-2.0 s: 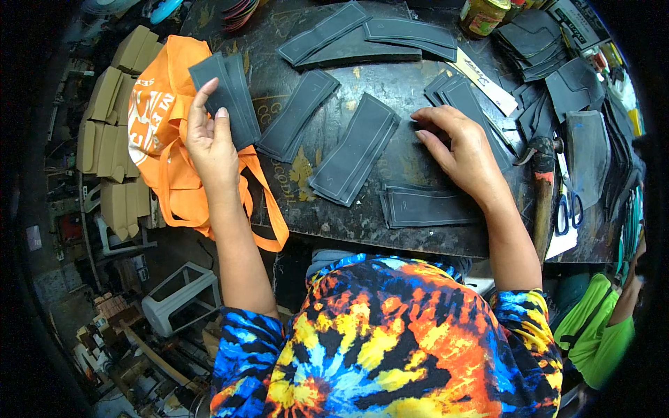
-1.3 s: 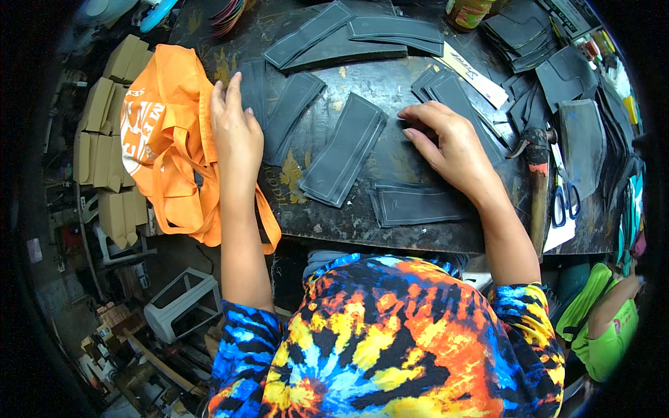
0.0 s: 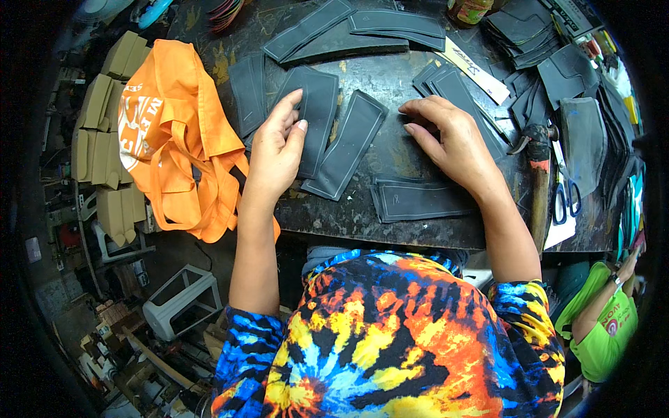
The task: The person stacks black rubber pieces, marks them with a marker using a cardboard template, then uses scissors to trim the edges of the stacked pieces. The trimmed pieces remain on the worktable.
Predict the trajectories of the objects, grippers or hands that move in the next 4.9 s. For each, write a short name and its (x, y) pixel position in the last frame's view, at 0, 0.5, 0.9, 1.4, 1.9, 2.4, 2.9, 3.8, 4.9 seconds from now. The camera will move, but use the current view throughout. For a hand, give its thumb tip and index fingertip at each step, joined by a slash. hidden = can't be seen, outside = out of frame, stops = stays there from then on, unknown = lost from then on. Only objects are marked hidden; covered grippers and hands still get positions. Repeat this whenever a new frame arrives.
black rubber piece: (317, 121) (329, 115) (327, 109) stops
black rubber piece: hidden hidden hidden hidden (345, 141) (328, 134) (329, 136) (309, 118) (409, 130)
left hand: (303, 123)/(300, 95) (303, 115)/(306, 88) (348, 163)/(332, 133) (339, 163)/(327, 136) (331, 146)/(324, 145) (302, 127)/(317, 119) (316, 143)/(322, 117) (291, 122)/(291, 85) (354, 158)/(337, 132)
right hand: (414, 125)/(407, 109) (412, 128)/(407, 113) (410, 132)/(405, 114) (402, 135)/(400, 117) (410, 131)/(405, 114) (413, 129)/(407, 111) (414, 129)/(409, 113) (412, 129)/(407, 113) (436, 111)/(424, 72)

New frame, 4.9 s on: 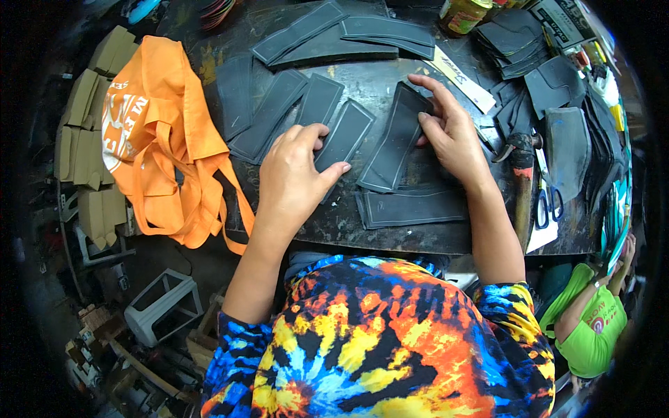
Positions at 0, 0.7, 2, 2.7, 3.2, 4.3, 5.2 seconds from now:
stack of black rubber pieces: (235, 94) (235, 94) (235, 94) (235, 94) (235, 94) (233, 85) (265, 112)
black rubber piece: (316, 113) (316, 113) (314, 121) (400, 132) (401, 124) stops
black rubber piece: (340, 144) (242, 117) (233, 95) (233, 95) (233, 95) (233, 85) (265, 112)
left hand: (339, 164)/(323, 137) (236, 116)/(228, 98) (308, 139)/(292, 120) (380, 154)/(382, 117) (301, 138)/(286, 113) (238, 83)/(225, 77) (329, 165)/(312, 134)
right hand: (422, 118)/(412, 80) (427, 109)/(423, 78) (422, 110)/(421, 87) (432, 97)/(417, 75) (428, 98)/(432, 66) stops

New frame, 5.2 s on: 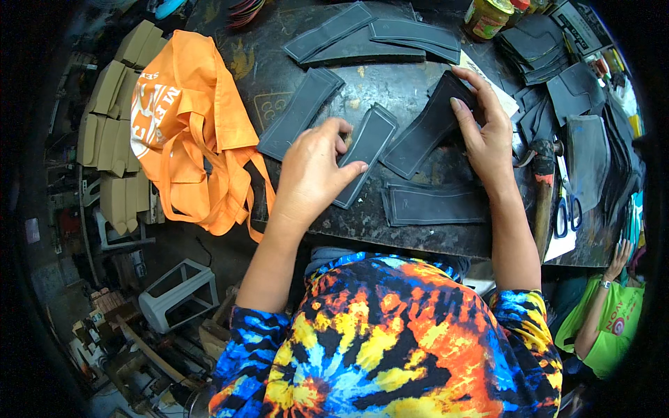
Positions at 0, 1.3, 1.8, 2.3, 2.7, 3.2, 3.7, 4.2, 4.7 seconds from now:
stack of black rubber pieces: (435, 204) (435, 204) (435, 204) (432, 210) (435, 196) (412, 111) (421, 109) (367, 155) (297, 101)
black rubber piece: (426, 127) (420, 128) (372, 119) (348, 140) (341, 141) (335, 142) (361, 160) stops
black rubber piece: (362, 155) (422, 125) (375, 118) (347, 138) (336, 138) (331, 139) (359, 160) stops
left hand: (357, 163)/(341, 131) (347, 123)/(327, 75) (367, 113)/(364, 88) (328, 137)/(333, 122) (316, 137)/(319, 120) (317, 136)/(321, 120) (357, 143)/(343, 106) (331, 165)/(335, 144) (278, 125)/(271, 107)
right hand: (454, 101)/(456, 70) (456, 100)/(451, 69) (442, 118)/(450, 95) (427, 221)/(436, 191) (430, 199)/(436, 178) (405, 100)/(396, 90) (423, 104)/(408, 83) (418, 152)/(412, 126) (474, 146)/(495, 130)

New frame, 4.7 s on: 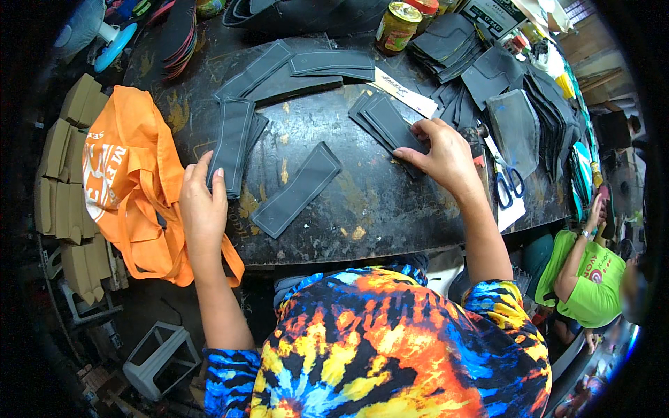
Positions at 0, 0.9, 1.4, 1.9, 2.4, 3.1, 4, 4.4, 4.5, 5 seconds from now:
cardboard template: (405, 93) (405, 93) (405, 93) (405, 93) (405, 93) (405, 93) (405, 94) (420, 98) (425, 102) (437, 106)
marker pen with black cap: (409, 126) (409, 126) (409, 126) (409, 126) (409, 126) (409, 126) (433, 90) (459, 93) (462, 98) (476, 103)
black rubber piece: hidden hidden hidden hidden hidden hidden (284, 145) (338, 204) (334, 199) (325, 200)
stack of black rubber pieces: (389, 127) (317, 156) (270, 115) (228, 138) (213, 143) (207, 156) stops
black rubber piece: (297, 190) (297, 190) (297, 190) (297, 190) (297, 190) (303, 188) (280, 150) (276, 156) stops
left hand: (218, 173)/(208, 156) (306, 163)/(315, 121) (258, 151)/(255, 122) (247, 159)/(205, 116) (225, 165)/(195, 124) (302, 212)/(287, 168) (272, 165)/(274, 137) (326, 200)/(341, 175) (327, 196)/(342, 171) (297, 222)/(302, 207)
right hand: (401, 152)/(418, 133) (351, 156)/(329, 137) (349, 128)/(336, 88) (359, 88)/(351, 56) (412, 104)/(412, 88) (440, 98)/(435, 90) (425, 119)/(437, 101) (450, 117)/(451, 107) (456, 121)/(456, 111) (465, 126)/(465, 117)

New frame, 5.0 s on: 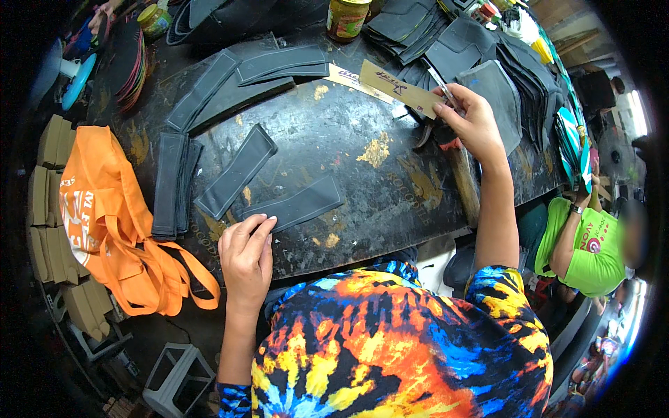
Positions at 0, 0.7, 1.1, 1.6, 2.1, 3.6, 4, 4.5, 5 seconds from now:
cardboard template: (401, 90) (382, 94) (349, 115) (297, 205) stops
marker pen with black cap: (440, 84) (429, 84) (412, 93) (331, 162) (372, 120) (335, 161) stops
left hand: (269, 235)/(271, 220) (266, 239)/(268, 225) (234, 236)/(220, 222) (251, 226)/(225, 197) (252, 227)/(222, 195) (250, 224)/(221, 196) (251, 226)/(221, 197) (335, 255)/(322, 214) (350, 255)/(325, 206)
right hand: (435, 107)/(434, 97) (424, 109)/(419, 97) (402, 121)/(393, 113) (336, 183)/(330, 175) (370, 146)/(370, 130) (338, 191)/(339, 167) stops

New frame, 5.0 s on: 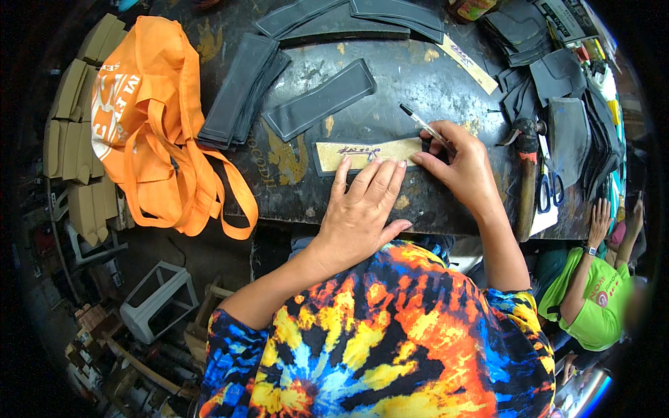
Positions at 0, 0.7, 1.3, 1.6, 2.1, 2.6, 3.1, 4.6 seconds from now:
marker pen with black cap: (425, 126) (510, 111) (353, 136) (351, 121) (399, 124) (461, 124) (458, 154) (429, 131)
left hand: (405, 225)/(403, 166) (413, 230)/(407, 164) (414, 231)/(410, 172) (417, 229)/(413, 170) (416, 230)/(404, 172) (412, 223)/(406, 165) (394, 172)/(400, 157) (407, 232)/(395, 166)
right hand: (419, 158)/(428, 135) (499, 101)/(469, 101) (330, 166)/(332, 154) (324, 144)/(328, 131) (369, 143)/(372, 132) (427, 133)/(430, 131) (431, 160)/(436, 155) (397, 148)/(396, 144)

